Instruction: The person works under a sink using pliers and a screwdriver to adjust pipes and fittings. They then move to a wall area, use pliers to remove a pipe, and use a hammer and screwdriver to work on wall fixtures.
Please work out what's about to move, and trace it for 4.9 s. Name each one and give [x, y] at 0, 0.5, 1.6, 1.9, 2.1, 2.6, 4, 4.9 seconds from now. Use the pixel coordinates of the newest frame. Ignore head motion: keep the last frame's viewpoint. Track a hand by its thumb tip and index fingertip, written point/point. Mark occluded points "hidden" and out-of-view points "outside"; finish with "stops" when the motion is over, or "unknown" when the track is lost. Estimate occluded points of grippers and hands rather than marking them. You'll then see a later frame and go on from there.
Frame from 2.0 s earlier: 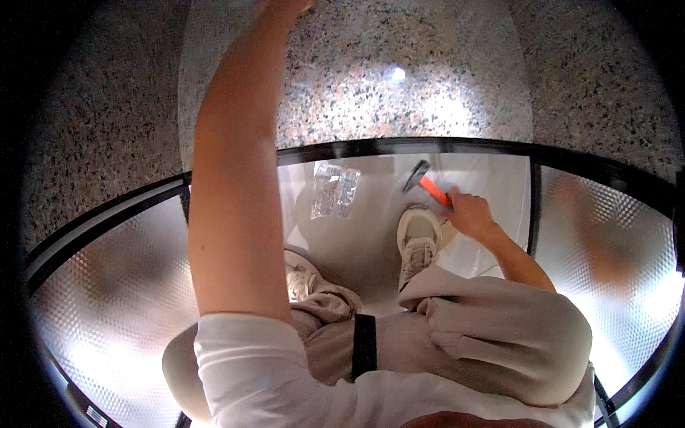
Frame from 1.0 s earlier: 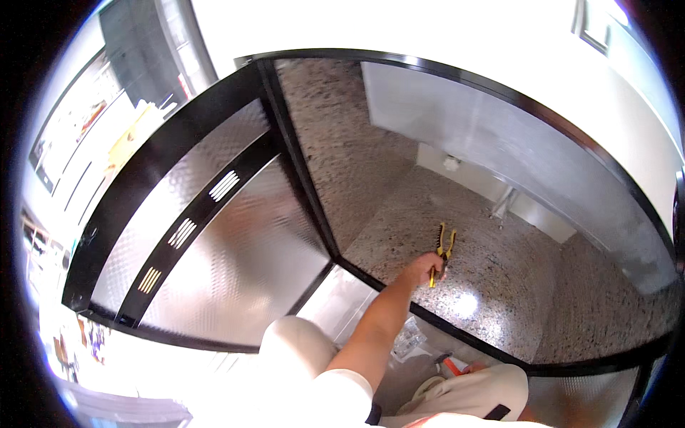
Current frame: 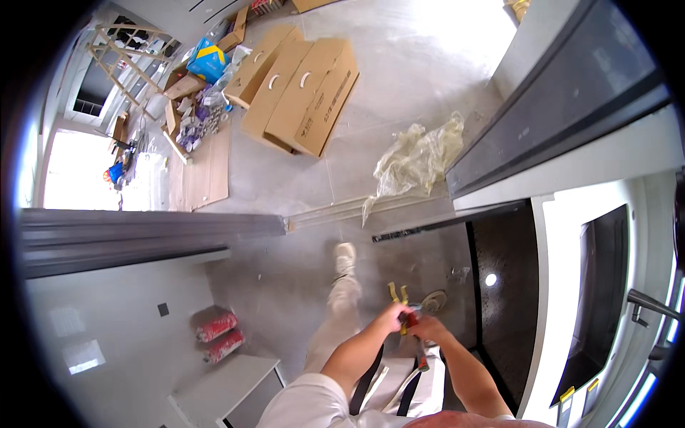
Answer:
hammer with orange and grey handle: [414, 337] [276, 268] outside hidden hidden hidden hidden hidden
left hand: [411, 309]/[412, 309] [280, 245]/[278, 241] [282, 76]/[282, 79] [330, 18]/[329, 20] outside outside outside outside
right hand: [409, 333]/[418, 332] [290, 268]/[299, 278] outside [470, 23]/[473, 29] [487, 26]/[487, 27] outside outside outside

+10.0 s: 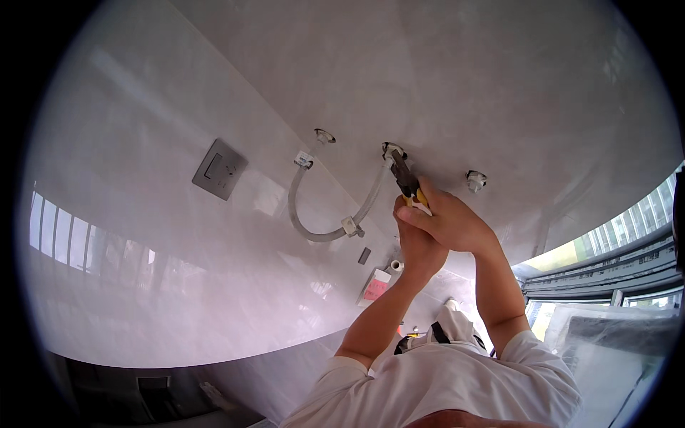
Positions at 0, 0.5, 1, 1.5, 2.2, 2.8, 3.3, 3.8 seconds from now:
left hand: [449, 215]/[423, 193] [451, 230]/[407, 198] [430, 255]/[383, 219] [368, 197]/[326, 172] [392, 190]/[335, 166] [385, 187]/[331, 162] [381, 186]/[332, 162] [371, 175]/[348, 170]
right hand: [403, 212]/[410, 196] [421, 230]/[428, 198] [416, 239]/[408, 217] [359, 191]/[355, 172] [378, 184]/[373, 167] [380, 187]/[379, 176] [399, 181]/[355, 185] [385, 183]/[362, 181]

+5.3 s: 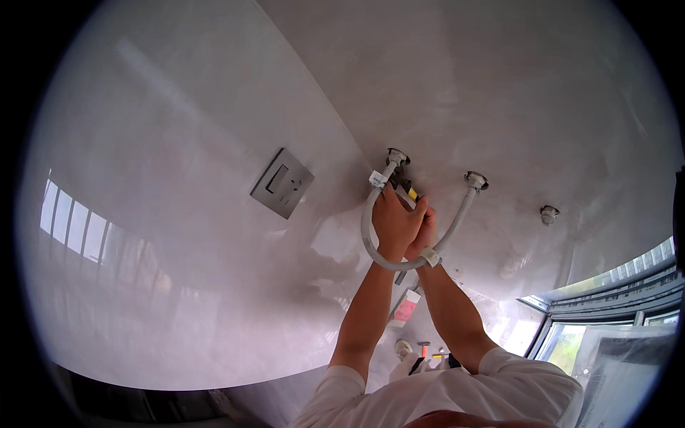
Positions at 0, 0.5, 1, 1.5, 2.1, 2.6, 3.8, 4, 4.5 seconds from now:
left hand: [427, 201]/[392, 182] [424, 200]/[390, 179] [432, 203]/[409, 188] [423, 204]/[385, 181] [424, 208]/[388, 183] [440, 200]/[431, 196] [365, 384]/[363, 384] [362, 396]/[360, 398] [363, 399]/[361, 402]
right hand: [426, 203]/[400, 193] [424, 201]/[394, 194] [440, 208]/[424, 205] [420, 200]/[397, 198] [425, 206]/[402, 207] [451, 204]/[436, 208] [407, 157]/[383, 154] [408, 154]/[390, 152] [401, 150]/[389, 155]

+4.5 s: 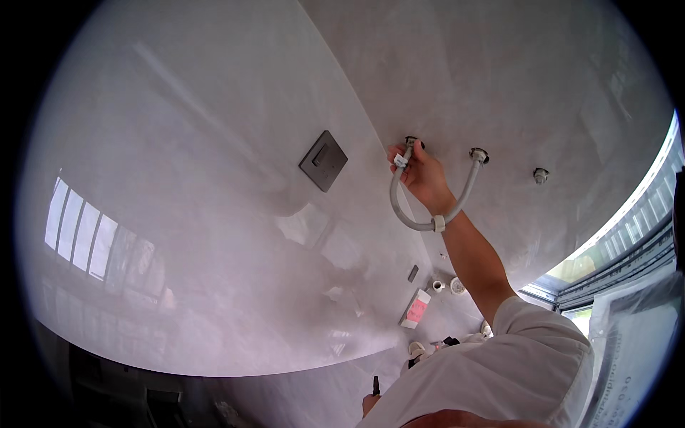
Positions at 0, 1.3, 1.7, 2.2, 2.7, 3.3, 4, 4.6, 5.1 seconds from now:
left hand: [383, 397]/[381, 400] [395, 408]/[393, 411] [395, 407]/[392, 411] [401, 402]/[399, 405] [418, 423]/[417, 427] outside [412, 422]/[410, 426] [407, 423]/[405, 426] [402, 423]/[402, 427]
right hand: [414, 140]/[405, 145] [432, 163]/[419, 166] [490, 162]/[467, 158] [491, 153]/[471, 148] [490, 149]/[475, 148] [488, 153]/[470, 145] [488, 144]/[477, 148] [488, 152]/[474, 154] [487, 151]/[472, 150]

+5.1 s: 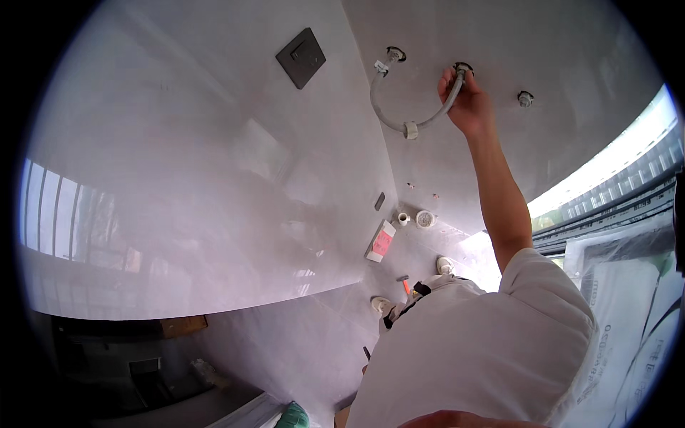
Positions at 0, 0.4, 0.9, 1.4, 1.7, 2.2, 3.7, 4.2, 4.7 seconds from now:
left hand: [377, 362]/[376, 366] [371, 364]/[371, 369] [374, 295]/[372, 293] [409, 240]/[406, 236] [408, 241]/[407, 236] [406, 237]/[404, 233] [395, 233]/[395, 232] [421, 191]/[419, 191] [432, 213]/[429, 211]
right hand: [470, 73]/[455, 69] [480, 116]/[470, 119] [463, 252]/[463, 256] [440, 202]/[430, 201] [438, 195]/[433, 194] [439, 194]/[431, 195] [406, 294]/[412, 293] [411, 279]/[412, 279] [448, 242]/[450, 236]

